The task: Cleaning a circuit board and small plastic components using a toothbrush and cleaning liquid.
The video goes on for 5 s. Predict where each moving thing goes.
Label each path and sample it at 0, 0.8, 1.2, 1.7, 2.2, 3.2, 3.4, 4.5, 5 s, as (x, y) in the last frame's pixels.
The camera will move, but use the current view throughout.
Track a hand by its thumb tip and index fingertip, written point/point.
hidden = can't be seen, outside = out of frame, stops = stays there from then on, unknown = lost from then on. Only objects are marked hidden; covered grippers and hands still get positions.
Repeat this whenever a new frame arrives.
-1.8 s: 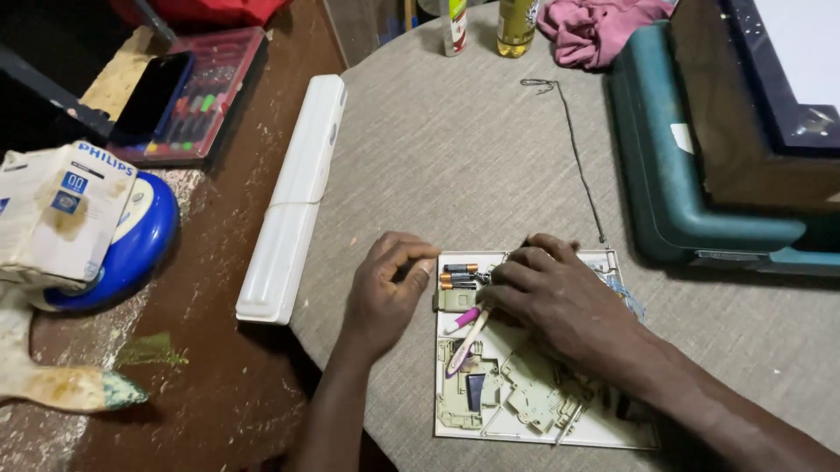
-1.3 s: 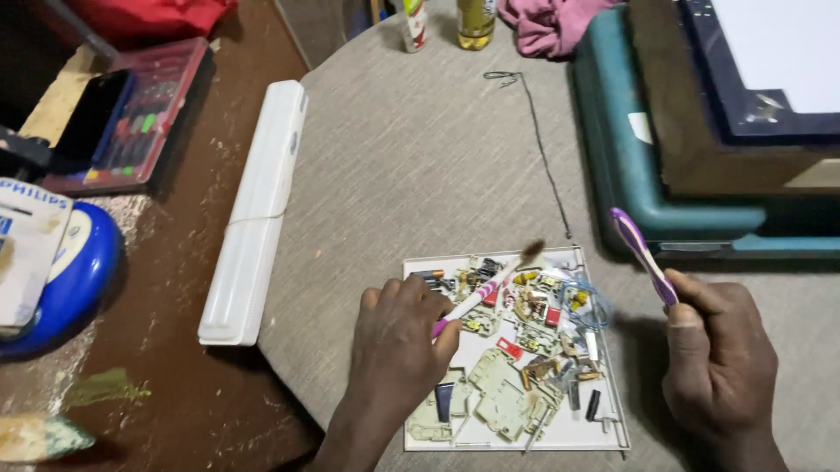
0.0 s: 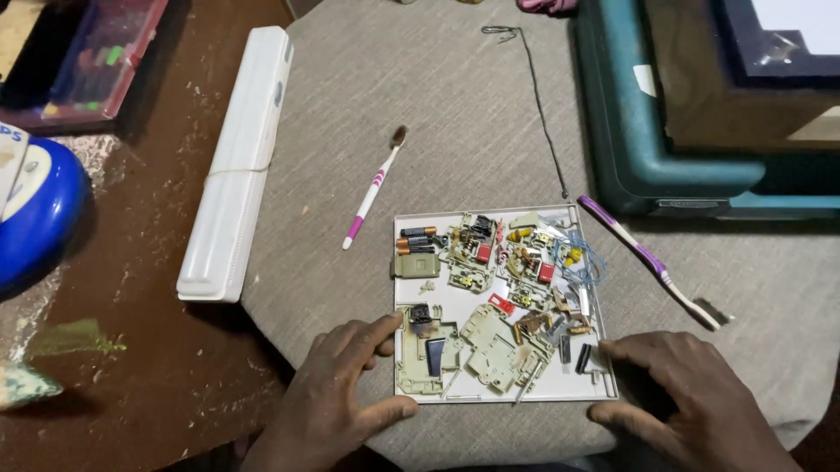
white square tray of small parts: (499, 304) (480, 243) stops
beige plastic casing half: (499, 350) (499, 350) (486, 282) (496, 289) stops
small copper coil component: (529, 325) (529, 325) (529, 325) (529, 325) (529, 325) (504, 249) (497, 247) (458, 278) (468, 294)
left hand: (416, 412)/(401, 318) (431, 316)/(431, 288) (467, 305)/(471, 292) (498, 321)/(493, 308) (495, 315)/(497, 300) (500, 252)/(498, 254) (495, 247)/(487, 255) (451, 290)/(453, 252) (462, 305)/(459, 263)
right hand: (597, 419)/(604, 350) (573, 319)/(580, 285) (535, 330)/(536, 312) (521, 332)/(519, 310) (525, 323)/(522, 304) (555, 312)/(556, 292) (559, 309)/(560, 290) (532, 245)/(534, 225) (592, 225)/(581, 214)

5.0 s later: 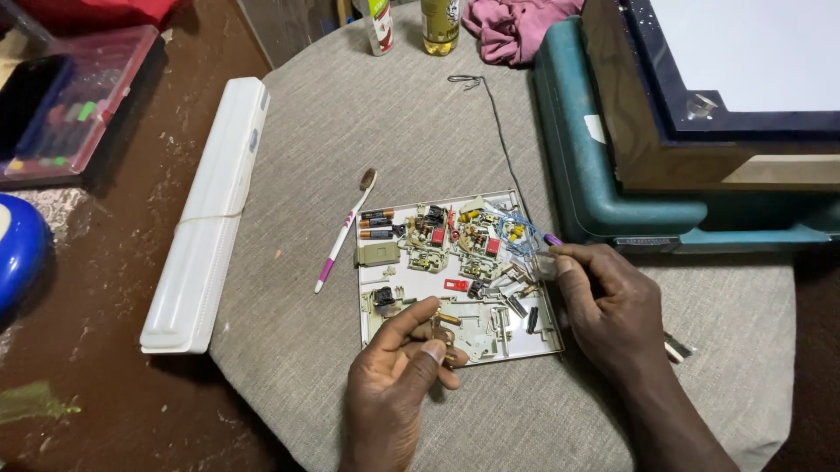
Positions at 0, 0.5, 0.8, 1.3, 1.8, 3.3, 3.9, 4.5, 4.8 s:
small copper coil component: (446, 333) (448, 342) (438, 342) (439, 342) (465, 340) hidden hidden hidden hidden
left hand: (439, 347)/(436, 303) (443, 352)/(441, 318) (434, 351)/(432, 322) (436, 355)/(430, 317) (468, 362)/(466, 316) (421, 346)/(368, 278) (423, 352)/(371, 277) (423, 351)/(376, 286) (454, 358)/(438, 322)
right hand: (563, 263)/(552, 252) (535, 272)/(532, 249) (533, 305)/(521, 270) (553, 275)/(545, 253) (557, 326)/(540, 309) (433, 275)/(428, 258) (413, 282)/(393, 272) (551, 256)/(523, 234) (538, 349)/(521, 330)

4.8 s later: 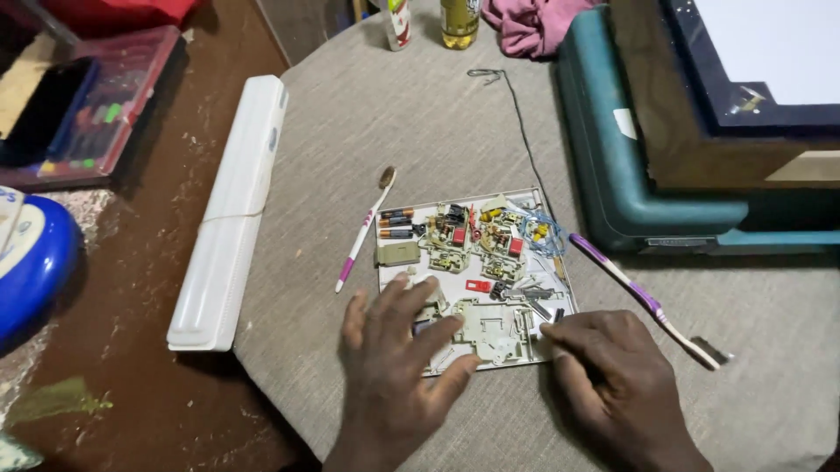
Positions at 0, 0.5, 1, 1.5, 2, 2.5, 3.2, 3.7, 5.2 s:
left hand: (476, 361)/(461, 323) (483, 363)/(474, 337) (471, 347)/(465, 328) (467, 344)/(465, 326) (468, 345)/(465, 326) (468, 346)/(464, 323) (467, 343)/(465, 324) (464, 343)/(462, 322) (400, 266)/(398, 236)
right hand: (564, 353)/(545, 333) (539, 358)/(550, 342) (540, 353)/(549, 349) (538, 349)/(549, 349) (567, 311)/(580, 317) (513, 271)/(526, 259) (450, 277)/(447, 208) (457, 276)/(442, 215) (460, 271)/(441, 206)

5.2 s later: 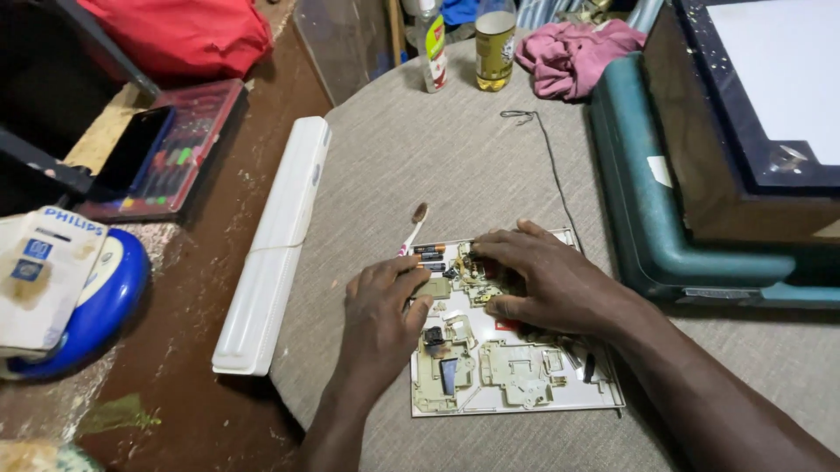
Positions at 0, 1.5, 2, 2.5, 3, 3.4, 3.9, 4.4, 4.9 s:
left hand: (427, 301)/(426, 271) (390, 286)/(385, 262) (383, 296)/(373, 288) (442, 388)/(436, 382) (452, 395)/(442, 389) (490, 417)/(487, 402) (498, 382)/(471, 341) (503, 372)/(471, 336) (505, 365)/(480, 338)
right hand: (486, 309)/(468, 244) (515, 243)/(506, 218) (598, 236)/(592, 218) (617, 398)/(615, 378) (539, 414)/(534, 396) (560, 404)/(561, 390) (553, 418)/(552, 404) (615, 382)/(615, 371) (583, 384)/(584, 364)

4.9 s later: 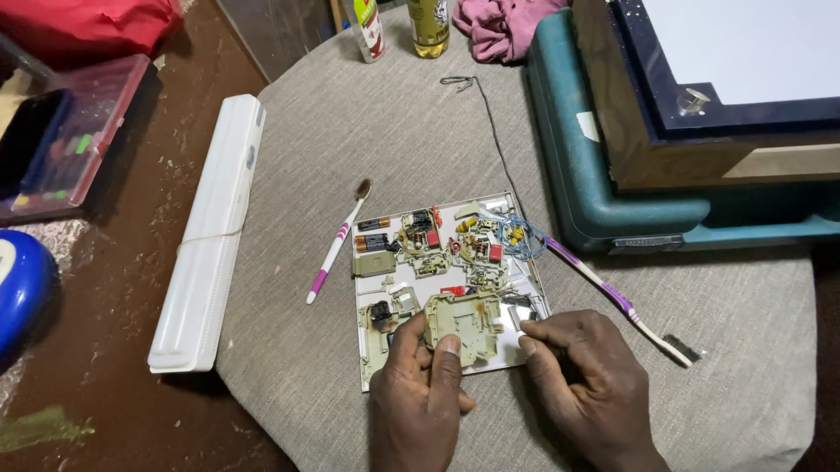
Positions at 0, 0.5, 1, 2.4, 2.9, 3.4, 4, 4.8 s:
beige plastic casing half: (462, 328) (466, 327) (464, 329) hidden hidden (419, 365) (419, 404) (419, 404)
clear sanitizer bottle with white cap and green-red label: (366, 26) (366, 26) (366, 26) (366, 26) (373, 11) (421, 125) (583, 426) (599, 370)
left hand: (450, 335)/(429, 311) (465, 351)/(443, 319) (447, 348)/(436, 327) unknown
right hand: (527, 345)/(526, 325) (526, 344)/(526, 329) (542, 342)/(541, 328) (339, 40)/(388, 1) (362, 36)/(374, 27) (404, 185)/(413, 152) outside/(602, 394) (640, 337)/(620, 300)

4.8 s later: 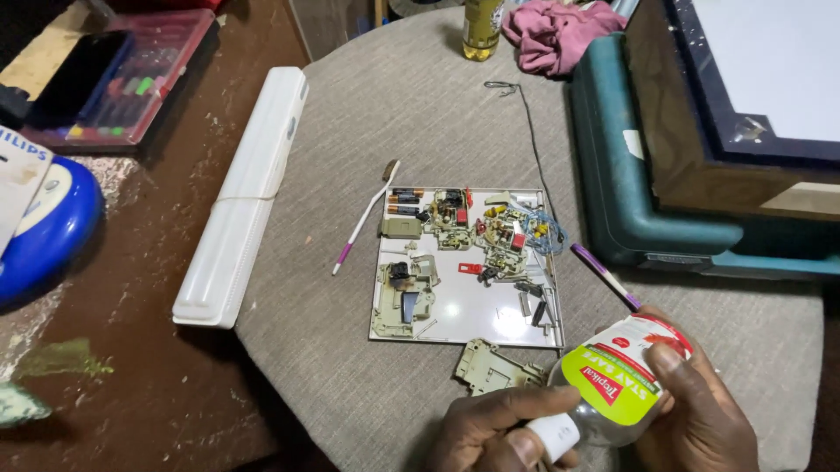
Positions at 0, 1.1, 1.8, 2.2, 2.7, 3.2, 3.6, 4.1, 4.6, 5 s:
beige plastic casing half: (499, 371) (499, 371) (499, 371) (499, 371) (507, 408) (501, 414) (510, 414) (516, 423) (513, 433) (515, 431)
clear sanitizer bottle with white cap and green-red label: (617, 378) (596, 362) (606, 357) (675, 347) (656, 356) (676, 363) (686, 359) (678, 350) (686, 349) (688, 341)
left hand: (535, 432)/(570, 399) (547, 432)/(565, 385) (528, 418)/(551, 409) (525, 434)/(455, 345) (516, 447)/(483, 342) (513, 441)/(502, 370) (502, 440)/(488, 375) (504, 445)/(492, 381) stops
right hand: (660, 350)/(640, 316) (619, 323)/(596, 312) (724, 347)/(642, 325) (720, 334)/(724, 295) (695, 342)/(665, 321) (703, 352)/(675, 382) (715, 351)/(684, 336) (707, 338)/(749, 422) (712, 371)/(707, 358) (705, 328)/(765, 440)

